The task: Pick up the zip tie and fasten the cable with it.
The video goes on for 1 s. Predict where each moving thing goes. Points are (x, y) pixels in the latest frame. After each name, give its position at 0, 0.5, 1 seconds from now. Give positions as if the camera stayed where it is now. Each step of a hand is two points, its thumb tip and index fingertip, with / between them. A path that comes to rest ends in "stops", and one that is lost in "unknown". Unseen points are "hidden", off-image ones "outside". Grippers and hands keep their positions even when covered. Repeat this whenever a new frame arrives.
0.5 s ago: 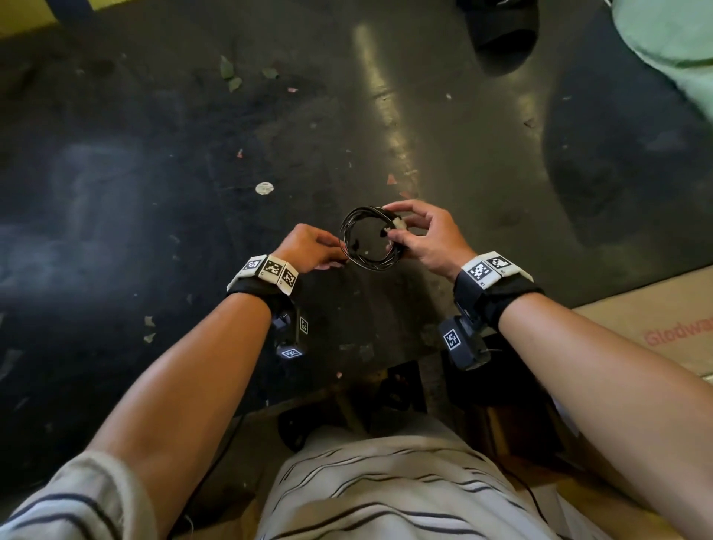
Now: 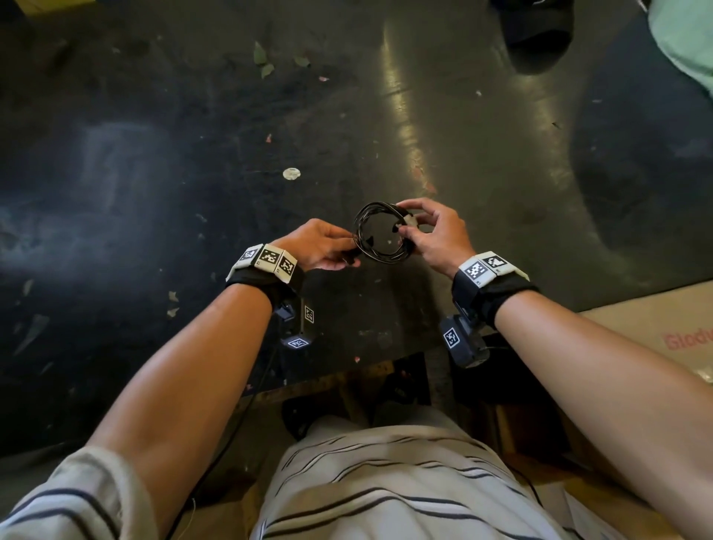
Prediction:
coiled black cable: (384, 233) (375, 232) (369, 237)
left hand: (356, 243)/(362, 245) (343, 249)/(353, 245) (347, 251)/(354, 249)
right hand: (400, 230)/(397, 208) (391, 229)/(391, 209) (384, 236)/(384, 214)

